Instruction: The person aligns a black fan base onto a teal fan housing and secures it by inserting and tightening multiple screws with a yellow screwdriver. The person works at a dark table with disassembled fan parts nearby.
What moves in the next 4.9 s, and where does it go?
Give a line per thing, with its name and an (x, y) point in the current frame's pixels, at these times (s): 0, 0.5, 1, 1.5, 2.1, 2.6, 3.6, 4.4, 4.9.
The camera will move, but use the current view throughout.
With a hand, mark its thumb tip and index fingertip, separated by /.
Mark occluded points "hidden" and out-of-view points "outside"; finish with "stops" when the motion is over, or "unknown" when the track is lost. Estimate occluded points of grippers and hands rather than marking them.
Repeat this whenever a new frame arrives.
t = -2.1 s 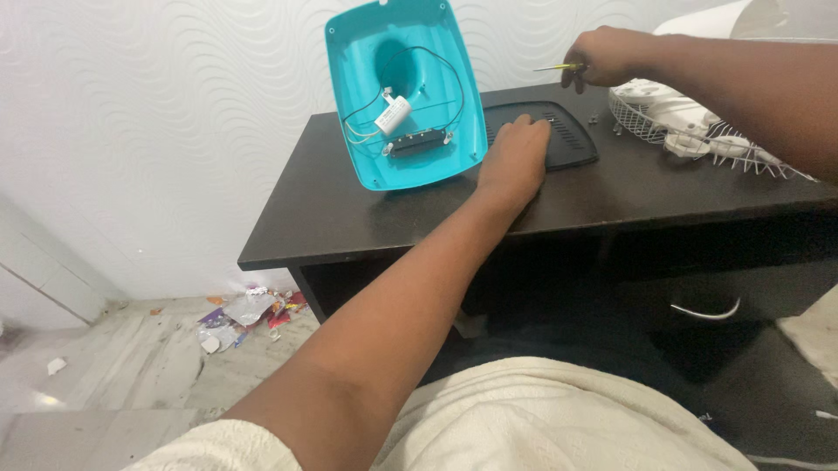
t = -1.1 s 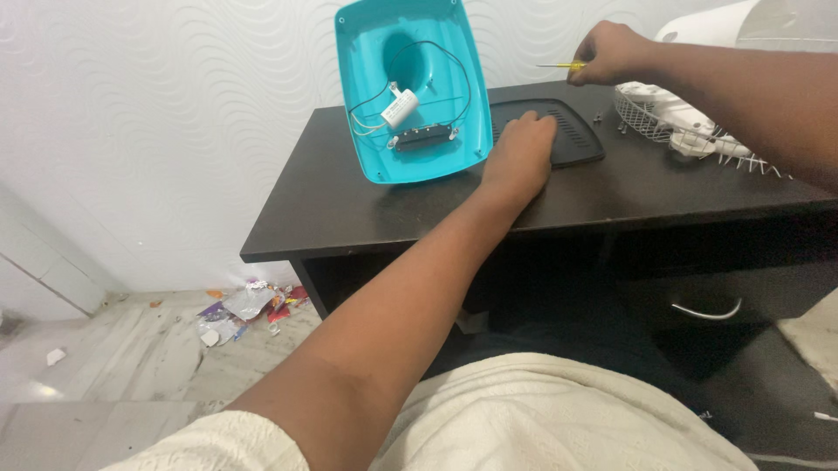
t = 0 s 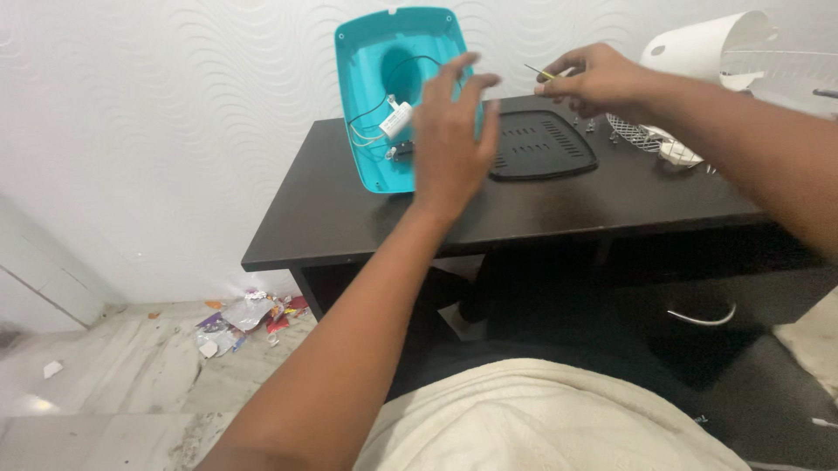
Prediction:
teal fan housing: (399, 99) (420, 105) (430, 105) (428, 110) (433, 110) (433, 112) (434, 113) (425, 110) (422, 108)
black fan base plate: (534, 144) (534, 144) (534, 144) (534, 144) (534, 144) (534, 144) (534, 144) (537, 148) (542, 108)
yellow screwdriver: (551, 76) (465, 155) (491, 147) (467, 70) (453, 86) (433, 93) (425, 96) (564, 170) (575, 122)
left hand: (489, 110)/(489, 85) (358, 127)/(333, 114) (375, 147)/(367, 96) (420, 155)/(392, 118) (417, 152)/(402, 129) (407, 146)/(404, 123) (407, 149)/(403, 122) (400, 152)/(382, 110) (393, 151)/(376, 112)
right hand: (543, 94)/(548, 85) (474, 163)/(467, 153) (483, 150)/(479, 140) (465, 76)/(461, 62) (457, 92)/(448, 83) (442, 97)/(434, 86) (430, 78)/(458, 99) (559, 189)/(555, 165) (569, 113)/(568, 82)

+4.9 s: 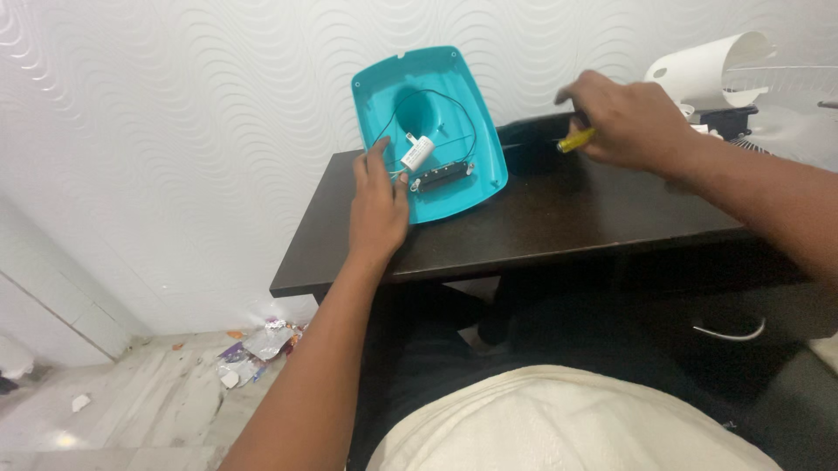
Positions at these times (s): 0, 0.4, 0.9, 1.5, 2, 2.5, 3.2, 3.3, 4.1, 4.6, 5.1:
teal fan housing: (428, 133) (433, 132) (446, 207) (446, 207) (446, 207) (446, 207) (446, 207) (446, 207) (446, 207) (445, 214) (363, 140)
black fan base plate: (540, 130) (554, 59) (517, 60) (436, 114) (435, 125) (444, 166) (418, 99) (421, 108) (427, 123) stops
yellow screwdriver: (576, 139) (632, 16) (600, 115) (535, 136) (538, 135) (544, 69) (531, 129) (532, 138) (534, 145) (535, 144) (529, 148)
left hand: (402, 175)/(384, 139) (403, 176)/(387, 133) (400, 156)/(386, 131) (399, 136)/(390, 159) (384, 143)/(381, 156) (430, 79)/(412, 78) (390, 148)/(362, 129) (381, 149)/(361, 129) (374, 170)/(368, 143) (378, 175)/(371, 157) (379, 175)/(363, 156)
right hand: (570, 130)/(567, 102) (608, 23)/(617, 9) (560, 110)/(567, 119) (499, 139)/(502, 139) (505, 133)/(507, 144) (514, 81)/(502, 89) (496, 132)/(496, 135) (497, 143)/(499, 142) (501, 154)/(502, 145) (502, 152)/(502, 144) (499, 160)/(501, 148)

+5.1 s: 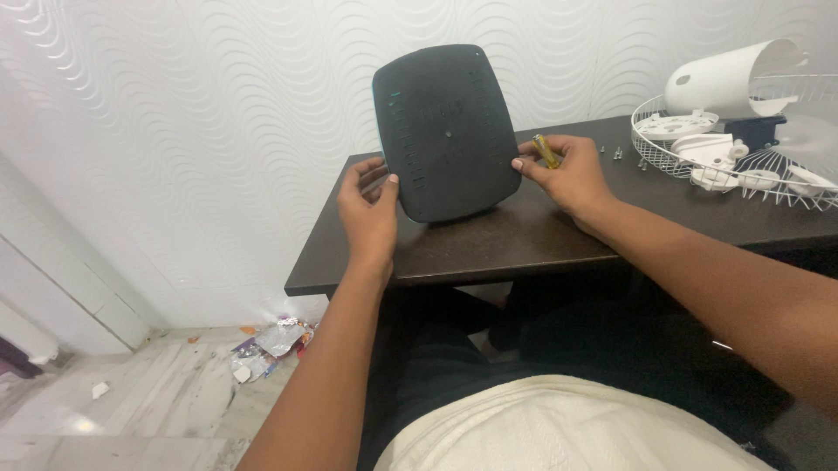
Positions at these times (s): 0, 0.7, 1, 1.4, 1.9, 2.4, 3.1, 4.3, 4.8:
teal fan housing: (381, 141) (392, 164) (396, 173) (401, 185) hidden hidden hidden hidden hidden
black fan base plate: (448, 133) (456, 135) (454, 135) (458, 136) (461, 142) (465, 140) (441, 124) (477, 112) (480, 114)
yellow screwdriver: (547, 153) (535, 160) (537, 159) (539, 156) (535, 103) (534, 108) (533, 116) (565, 141) (562, 145)
left hand: (396, 176)/(380, 157) (416, 187)/(398, 172) (416, 188)/(401, 175) (394, 106)/(397, 125) (395, 92)/(394, 109) (397, 88)/(412, 120) (395, 92)/(397, 122) (483, 199)/(408, 124) (469, 189)/(454, 166)
right hand: (516, 165)/(519, 152) (513, 170)/(515, 155) (515, 170)/(518, 161) (518, 170)/(518, 161) (509, 109)/(513, 127) (492, 63)/(492, 103) (507, 115)/(510, 145) (533, 143)/(545, 158) (526, 148)/(542, 168)

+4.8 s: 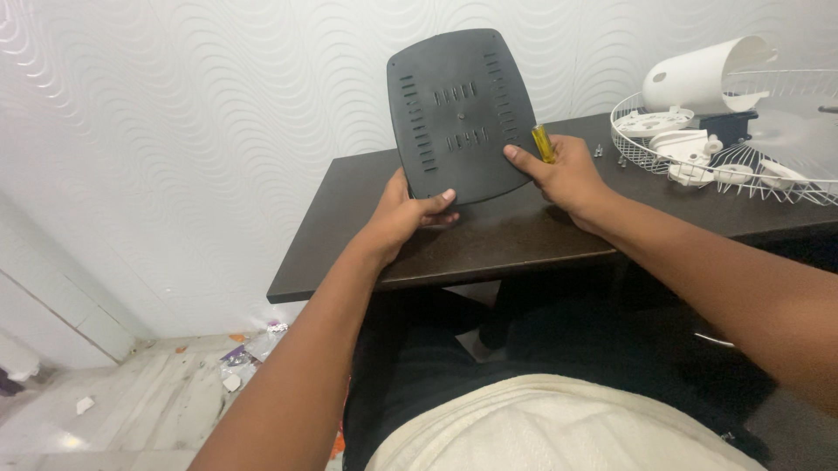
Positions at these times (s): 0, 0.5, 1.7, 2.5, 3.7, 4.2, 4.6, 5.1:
teal fan housing: hidden hidden (410, 48) hidden (357, 135) (371, 130) stops
black fan base plate: (461, 116) (463, 117) (459, 125) (449, 131) (431, 142) (440, 134) stops
yellow screwdriver: (543, 145) (538, 148) (540, 147) (541, 150) (552, 142) (613, 102) (608, 129) (591, 127)
left hand: (453, 192)/(437, 169) (451, 187)/(432, 165) (446, 194)/(400, 138) (420, 152)/(401, 132) (401, 151)/(393, 160) (428, 167)/(394, 150) (433, 170)/(395, 148) (435, 174)/(397, 151)
right hand: (508, 149)/(524, 169) (507, 155)/(520, 171) (508, 167)/(526, 128) (504, 167)/(518, 127) (525, 143)/(518, 161) (609, 121)/(601, 114) (611, 144)/(604, 131) (590, 142)/(591, 129)

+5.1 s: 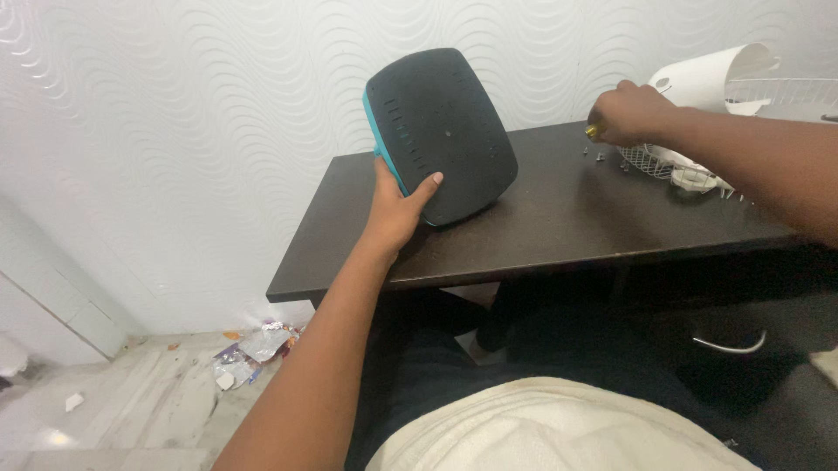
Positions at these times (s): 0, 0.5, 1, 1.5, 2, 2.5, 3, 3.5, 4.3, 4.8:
teal fan housing: (377, 135) (377, 137) (376, 136) (377, 135) (375, 134) (377, 136) (374, 125) (408, 123) stops
black fan base plate: (445, 135) (446, 136) (446, 136) (447, 135) (445, 135) (446, 137) (444, 125) (467, 114) stops
yellow screwdriver: (594, 131) (582, 142) (564, 132) (571, 142) (563, 147) (563, 149) (562, 149) (513, 173) (494, 182) (495, 184)
small metal screw: (584, 152) (557, 146) (522, 139) (525, 143) (520, 152) (521, 154) (519, 159) (482, 192) (466, 194) (463, 193)
left hand: (439, 176)/(400, 153) (439, 177)/(397, 146) (439, 177)/(397, 149) (440, 176)/(394, 146) (439, 179)/(397, 152) (443, 183)/(398, 154) (438, 169)/(389, 154) (460, 159)/(432, 144) stops
right hand: (594, 145)/(594, 133) (587, 151)/(585, 139) (528, 140)/(524, 135) (531, 152)/(527, 140) (526, 159)/(525, 151) (522, 164)/(524, 154) (519, 168)/(525, 159) (484, 199)/(486, 188) (470, 197)/(473, 184) (469, 194)/(474, 187)

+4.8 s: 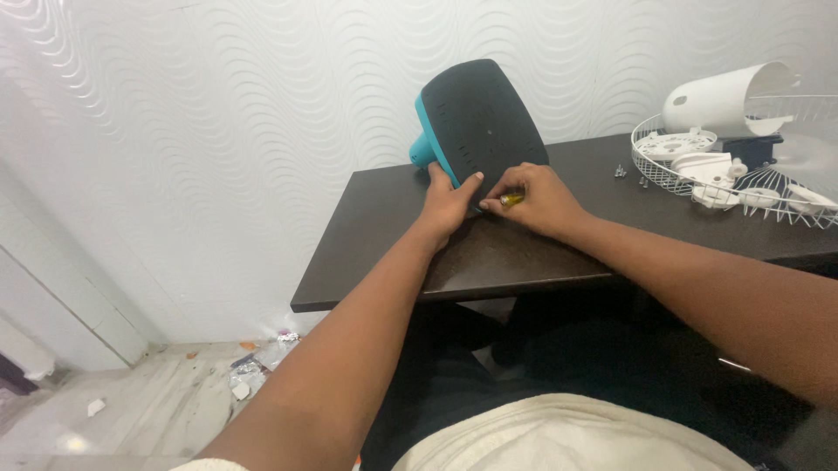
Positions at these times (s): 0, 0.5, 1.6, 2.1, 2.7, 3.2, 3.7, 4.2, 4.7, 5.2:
teal fan housing: (428, 139) (426, 141) (423, 138) (416, 137) (417, 137) (416, 138) stops
black fan base plate: (486, 132) (485, 133) (480, 133) (473, 132) (473, 132) (473, 134) (471, 132) stops
yellow screwdriver: (512, 199) (507, 204) (521, 175) (517, 191) (516, 192) (514, 195) (514, 196) (511, 198) (506, 197) (504, 195)
small metal screw: (481, 207) (479, 208) (478, 200) (478, 200) (474, 199) (473, 199) (473, 199) (468, 197) stops
left hand: (478, 175)/(448, 163) (476, 173)/(450, 162) (472, 171)/(445, 162) (467, 170)/(437, 158) (468, 171)/(439, 161) (467, 171)/(440, 163) (467, 170)/(440, 163) (462, 171)/(435, 164) stops
right hand: (486, 208)/(491, 201) (483, 209)/(489, 205) (521, 167)/(524, 170) (514, 187)/(512, 187) (512, 188)/(512, 188) (509, 187)/(512, 183) (503, 189)/(514, 198) (495, 202)/(512, 198) (494, 201)/(509, 195) (494, 200)/(506, 193)

